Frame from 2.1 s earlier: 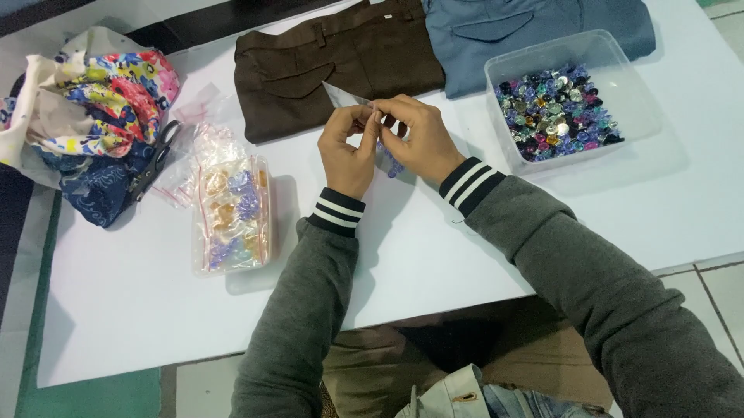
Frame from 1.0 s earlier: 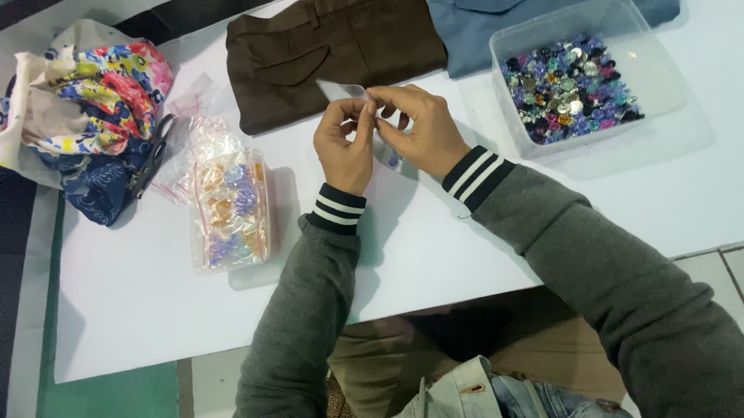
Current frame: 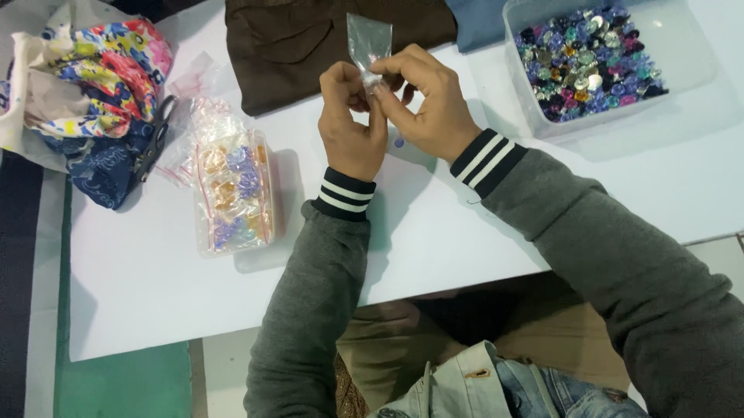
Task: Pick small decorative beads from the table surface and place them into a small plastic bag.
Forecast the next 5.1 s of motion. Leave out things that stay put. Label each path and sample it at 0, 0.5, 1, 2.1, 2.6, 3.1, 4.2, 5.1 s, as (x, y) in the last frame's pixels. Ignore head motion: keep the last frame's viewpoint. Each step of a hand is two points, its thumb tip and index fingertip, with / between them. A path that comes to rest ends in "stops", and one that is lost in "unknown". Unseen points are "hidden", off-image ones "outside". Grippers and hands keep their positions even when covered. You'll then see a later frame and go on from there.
small clear zip bag: (369, 49) (386, 82) (391, 86) (347, 88) (371, 96) (346, 93) (365, 96) (352, 94)
left hand: (372, 85)/(360, 80) (397, 104)/(390, 63) (406, 97)/(383, 59) (364, 89)/(342, 67) (390, 95)/(372, 70) (365, 87)/(345, 66) (387, 95)/(365, 69) (372, 90)/(355, 69)
right hand: (376, 86)/(369, 70) (393, 75)/(384, 80) (387, 74)/(386, 79) (398, 111)/(384, 115) (384, 72)/(367, 53) (399, 114)/(367, 117) (385, 61)/(378, 52) (406, 131)/(390, 135)

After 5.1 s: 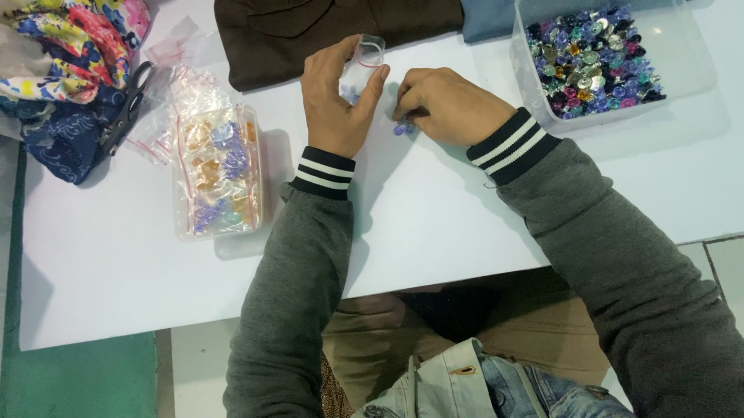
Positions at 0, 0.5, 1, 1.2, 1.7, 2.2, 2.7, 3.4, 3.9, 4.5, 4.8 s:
small clear zip bag: (360, 70) (369, 77) (365, 71) (364, 73) (378, 76) (395, 81) (403, 84) (413, 112) (400, 99) (397, 96) (402, 84)
bunch of lavender beads: (403, 127) (403, 127) (403, 127) (407, 128) (420, 48) (387, 99) (413, 108) (426, 126) (429, 106) (411, 103) (415, 85)
left hand: (383, 67)/(365, 43) (395, 73)/(373, 43) (386, 68)/(367, 42) (385, 68)/(366, 42) (401, 74)/(380, 44) (419, 84)/(405, 53) (399, 74)/(415, 66) (390, 96)/(382, 103) (384, 96)/(373, 108) (385, 93)/(379, 100) (386, 92)/(382, 99)
right hand: (410, 117)/(392, 120) (417, 51)/(408, 45) (404, 112)/(402, 96) (399, 145)/(386, 128) (417, 57)/(407, 47) (443, 66)/(407, 67) (412, 79)/(415, 81) (426, 68)/(421, 57) (410, 110)/(410, 108) (411, 111)/(412, 110) (427, 88)/(424, 85)

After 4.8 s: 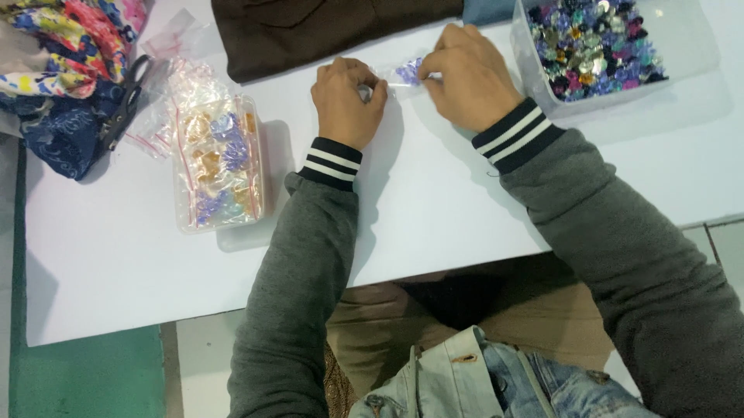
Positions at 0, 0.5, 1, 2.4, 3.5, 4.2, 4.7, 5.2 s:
small clear zip bag: (398, 73) (400, 75) (414, 70) (385, 127) (331, 209) (229, 190) (213, 198) (199, 205)
bunch of lavender beads: (410, 72) (399, 79) (418, 78) (397, 142) (337, 227) (233, 198) (220, 201) (208, 204)
left hand: (382, 81)/(378, 88) (381, 85)/(376, 91) (380, 78)/(381, 84) (353, 152)/(353, 150) (271, 262)/(273, 257) (189, 218)/(174, 215) (227, 207)/(207, 192) (367, 90)/(374, 91)
right hand: (423, 76)/(420, 73) (407, 67)/(402, 58) (395, 105)/(390, 46) (402, 143)/(395, 122) (334, 232)/(325, 205) (210, 210)/(201, 196) (305, 126)/(309, 115) (394, 109)/(392, 112)

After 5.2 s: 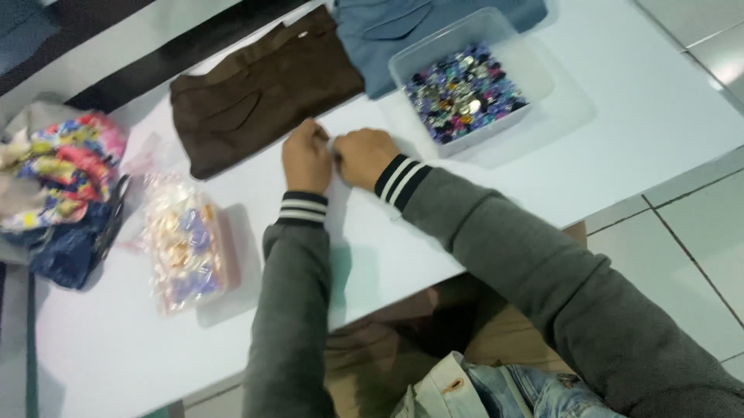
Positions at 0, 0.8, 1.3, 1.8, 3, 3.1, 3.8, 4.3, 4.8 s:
left hand: (321, 143)/(327, 143) (330, 136)/(339, 138) (331, 119)/(342, 137) (337, 121)/(343, 141) (429, 65)/(429, 72) (425, 52)/(434, 44) (408, 57)/(433, 41) (404, 45)/(427, 31) (405, 45)/(425, 34)
right hand: (346, 155)/(345, 158) (349, 148)/(354, 156) (342, 154)/(348, 160) (462, 17)/(471, 26) (465, 40)/(455, 47) (437, 76)/(435, 62) (468, 63)/(466, 68) (459, 67)/(467, 69) (447, 56)/(446, 35)

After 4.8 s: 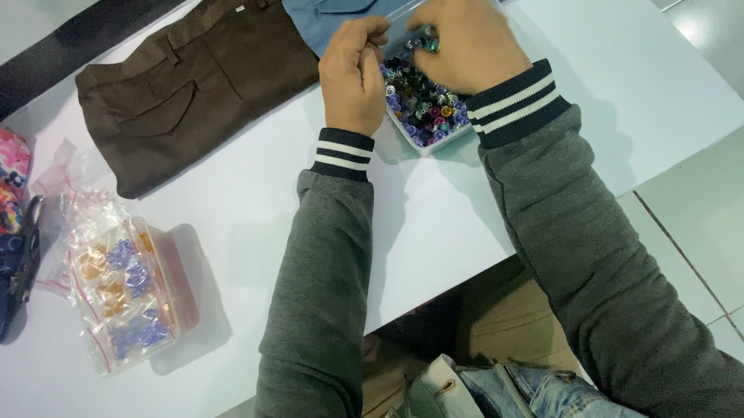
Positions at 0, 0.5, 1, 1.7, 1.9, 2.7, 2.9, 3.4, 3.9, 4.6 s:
left hand: (365, 43)/(388, 27) (365, 44)/(390, 24) (367, 43)/(390, 24) (367, 41)/(390, 22) (366, 42)/(389, 23) (388, 52)/(406, 31) (389, 52)/(407, 33) (390, 51)/(408, 36) (417, 40)/(424, 14) (387, 38)/(397, 28)
right hand: (415, 48)/(411, 22) (417, 22)/(454, 49) (423, 68)/(421, 35) (422, 65)/(393, 60) (426, 44)/(413, 52) (432, 64)/(450, 66) (427, 31)/(420, 21) (441, 54)/(435, 66) (429, 18)/outside (425, 61)/(418, 70)

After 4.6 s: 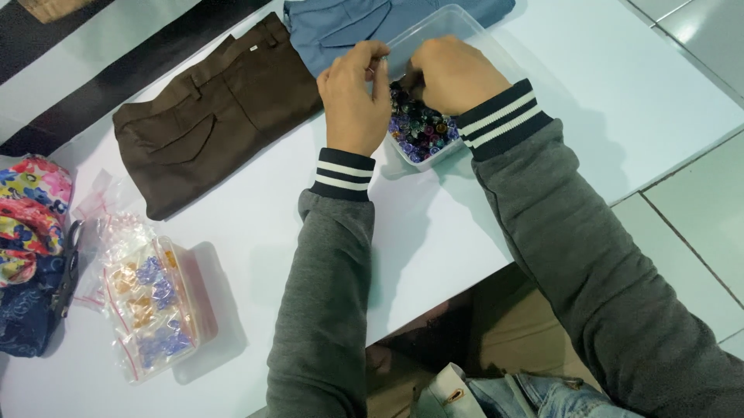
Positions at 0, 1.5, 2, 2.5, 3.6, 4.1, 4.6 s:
lavender bead: hidden hidden hidden hidden (305, 137) (278, 181) (276, 182)
left hand: (381, 66)/(390, 57) (384, 60)/(383, 45) (384, 61)/(384, 46) (388, 60)/(389, 50) (303, 142)/(307, 134) (274, 189)/(273, 180) (273, 192)/(272, 180)
right hand: (419, 84)/(413, 92) (412, 79)/(405, 62) (422, 89)/(426, 92) (417, 56)/(446, 70) (314, 106)/(316, 104) (289, 181)/(281, 176) (283, 182)/(281, 174)

